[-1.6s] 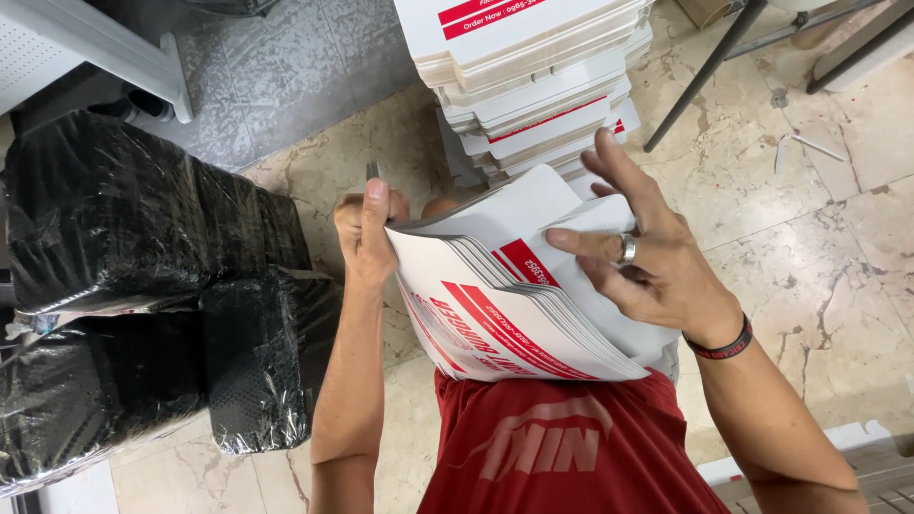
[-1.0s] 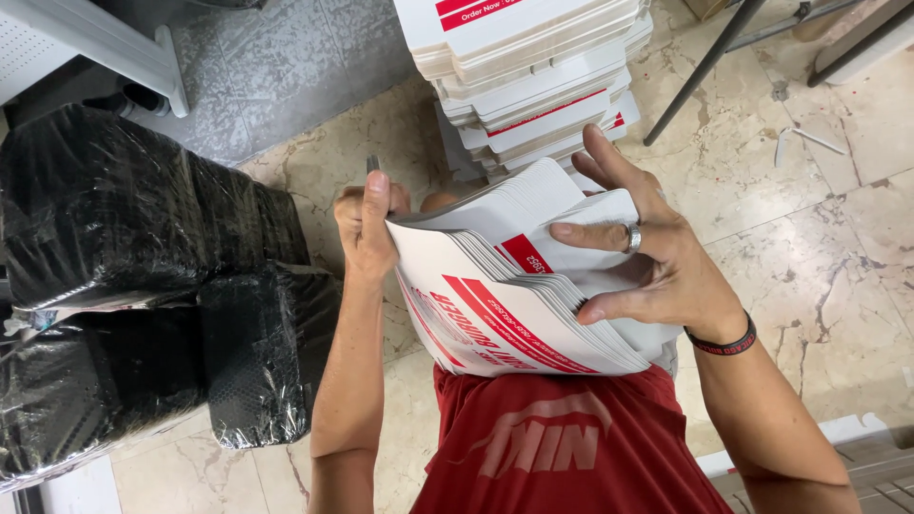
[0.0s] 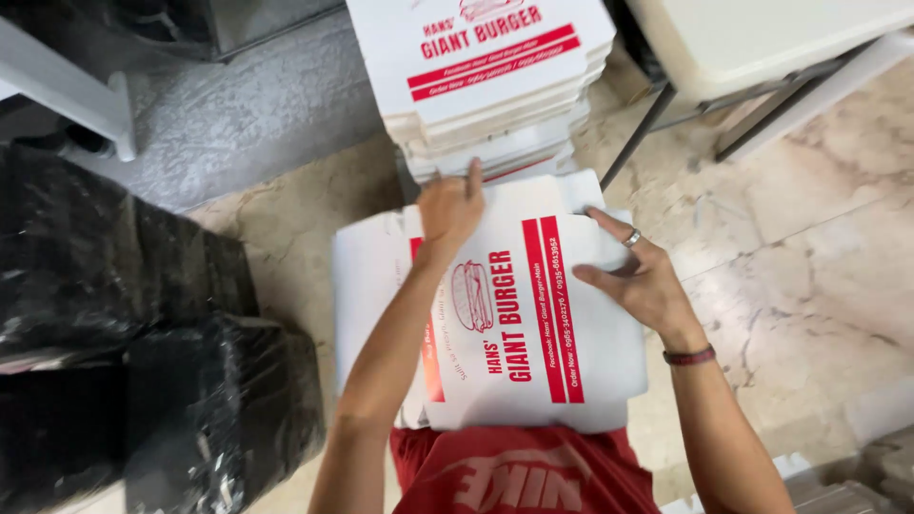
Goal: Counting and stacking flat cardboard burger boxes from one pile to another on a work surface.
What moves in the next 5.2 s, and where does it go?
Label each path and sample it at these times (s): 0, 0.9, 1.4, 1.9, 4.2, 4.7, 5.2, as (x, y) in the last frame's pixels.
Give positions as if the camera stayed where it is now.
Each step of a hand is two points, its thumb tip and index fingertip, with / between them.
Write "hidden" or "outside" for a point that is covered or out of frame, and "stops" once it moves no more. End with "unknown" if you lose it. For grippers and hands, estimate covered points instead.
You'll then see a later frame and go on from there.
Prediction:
bundle of flat white and red burger boxes: (486, 307) (480, 304) (477, 274) (480, 259) hidden hidden outside
left hand: (479, 167)/(474, 206) (355, 242)/(335, 253) (233, 302)/(231, 279) (255, 274)/(268, 307) (430, 129)/(372, 76) (423, 132)/(378, 83) (429, 176)/(372, 149)
right hand: (573, 279)/(586, 217) (621, 233)/(629, 228) (777, 274)/(779, 251) (740, 313)/(709, 295) unknown

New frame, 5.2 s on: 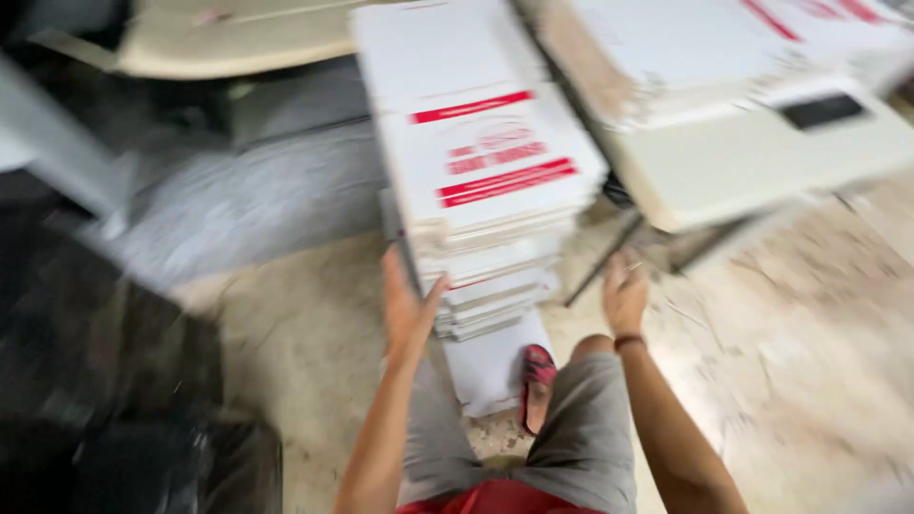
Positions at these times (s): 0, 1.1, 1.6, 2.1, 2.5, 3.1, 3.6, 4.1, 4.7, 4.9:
bundle of flat white and red burger boxes: (721, 36) (721, 36) (721, 36) (721, 36) (694, 39) (694, 35) (714, 29) (754, 2) (734, 29) (727, 40)
right hand: (617, 264)/(629, 247) (799, 135)/(826, 92) (824, 134)/(840, 147) (821, 135)/(841, 144) (821, 132)/(837, 145) (823, 136)/(840, 147) (833, 122)/(836, 133) (819, 23)/(738, 52) (759, 81)/(728, 131) (720, 84)/(702, 110)

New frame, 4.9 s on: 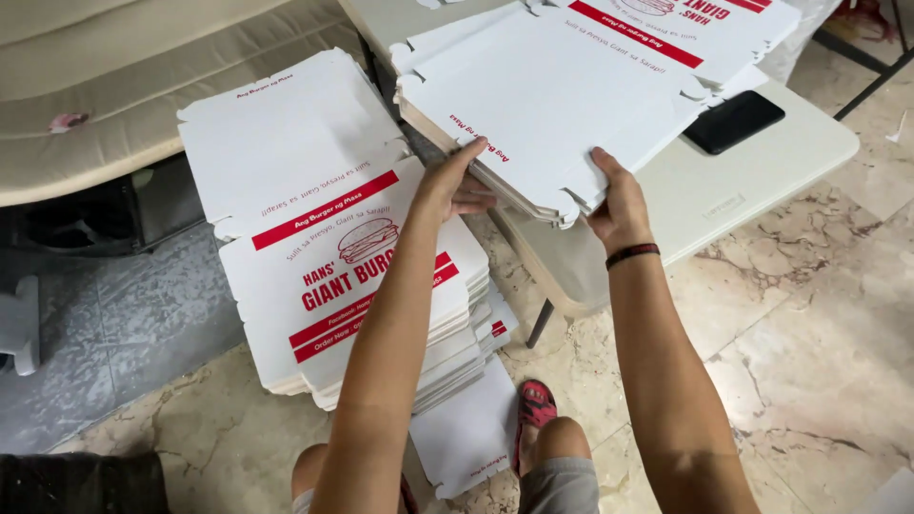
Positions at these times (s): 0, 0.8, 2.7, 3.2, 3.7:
bundle of flat white and red burger boxes: (593, 83) (623, 197) (665, 317) (347, 157) (293, 195)
left hand: (486, 129)/(472, 160) (510, 311)/(505, 320) (477, 199)/(445, 161) (72, 244)/(11, 212) (0, 232)/(7, 215)
right hand: (591, 142)/(589, 161) (678, 301)/(673, 298) unknown

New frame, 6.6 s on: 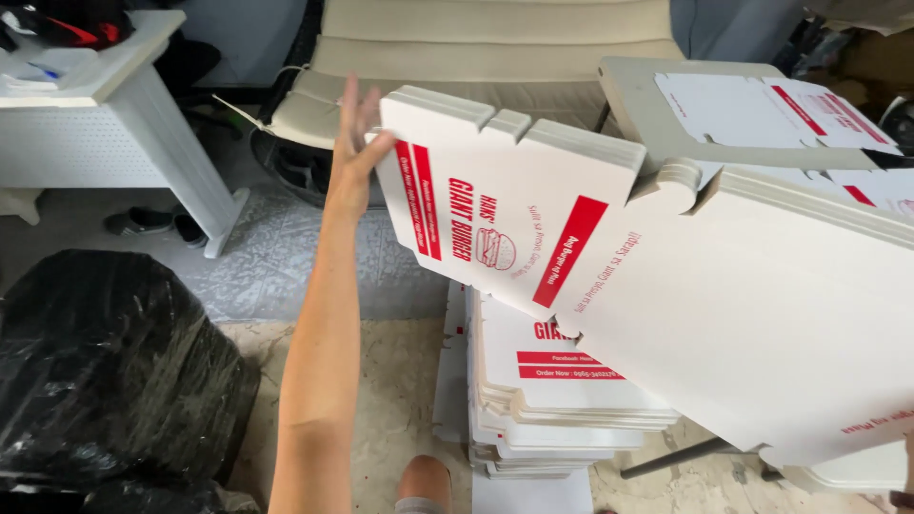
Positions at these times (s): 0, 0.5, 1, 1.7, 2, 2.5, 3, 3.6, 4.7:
bundle of flat white and red burger boxes: (643, 264) (638, 280) outside outside outside outside outside outside outside
left hand: (404, 144)/(365, 94) (401, 231)/(381, 235) outside outside outside outside (532, 492)/(529, 470) (518, 507)/outside outside

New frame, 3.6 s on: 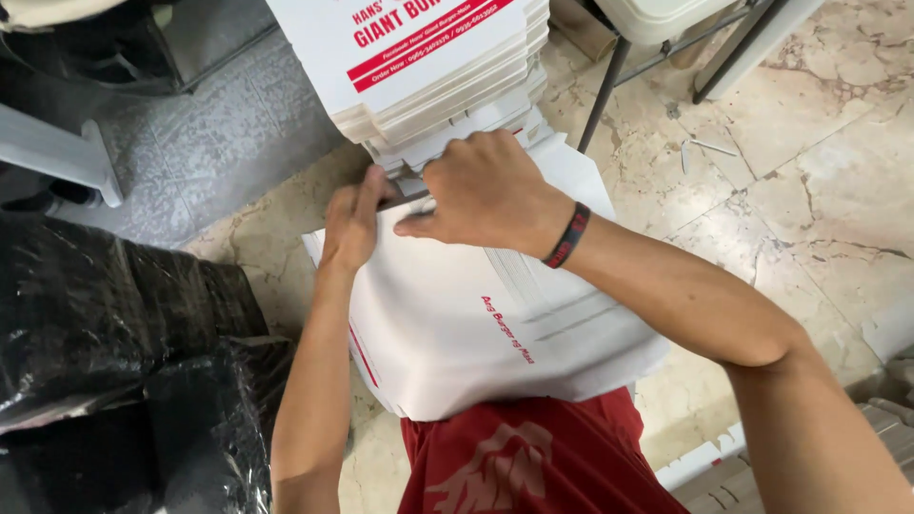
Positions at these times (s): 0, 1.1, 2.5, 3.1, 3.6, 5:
bundle of flat white and red burger boxes: (478, 293) (473, 337) (479, 332) (484, 332) (474, 333) (486, 304)
left hand: (373, 171)/(413, 195) (282, 272)/(324, 307) (280, 284)/(323, 314) (293, 282)/(332, 312) (281, 286)/(326, 321) (304, 245)/(327, 281)
right hand: (401, 230)/(461, 203) (559, 309)/(539, 310) (542, 297)/(506, 260) (571, 329)/(516, 258) (570, 326)/(519, 262) (535, 249)/(502, 209)

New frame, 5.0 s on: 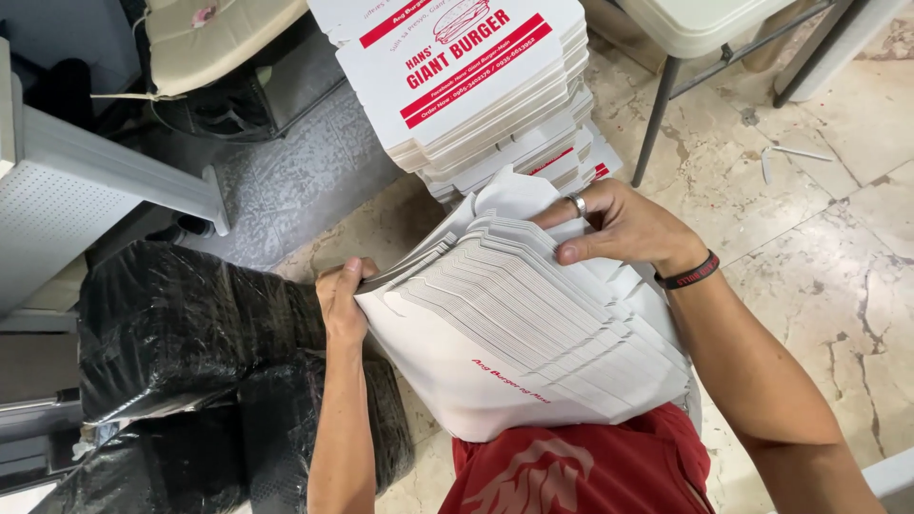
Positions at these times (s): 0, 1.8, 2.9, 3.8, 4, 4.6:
bundle of flat white and red burger boxes: (514, 314) (464, 304) (497, 320) (500, 310) (506, 310) (508, 306)
left hand: (354, 261)/(374, 293) (381, 240)/(391, 278) (332, 294)/(367, 324) (345, 274)/(362, 309) stops
right hand: (553, 260)/(522, 222) (560, 213)/(543, 169) (547, 309)/(511, 266) (557, 298)/(505, 215) (547, 295)/(513, 215) (539, 240)/(501, 232)

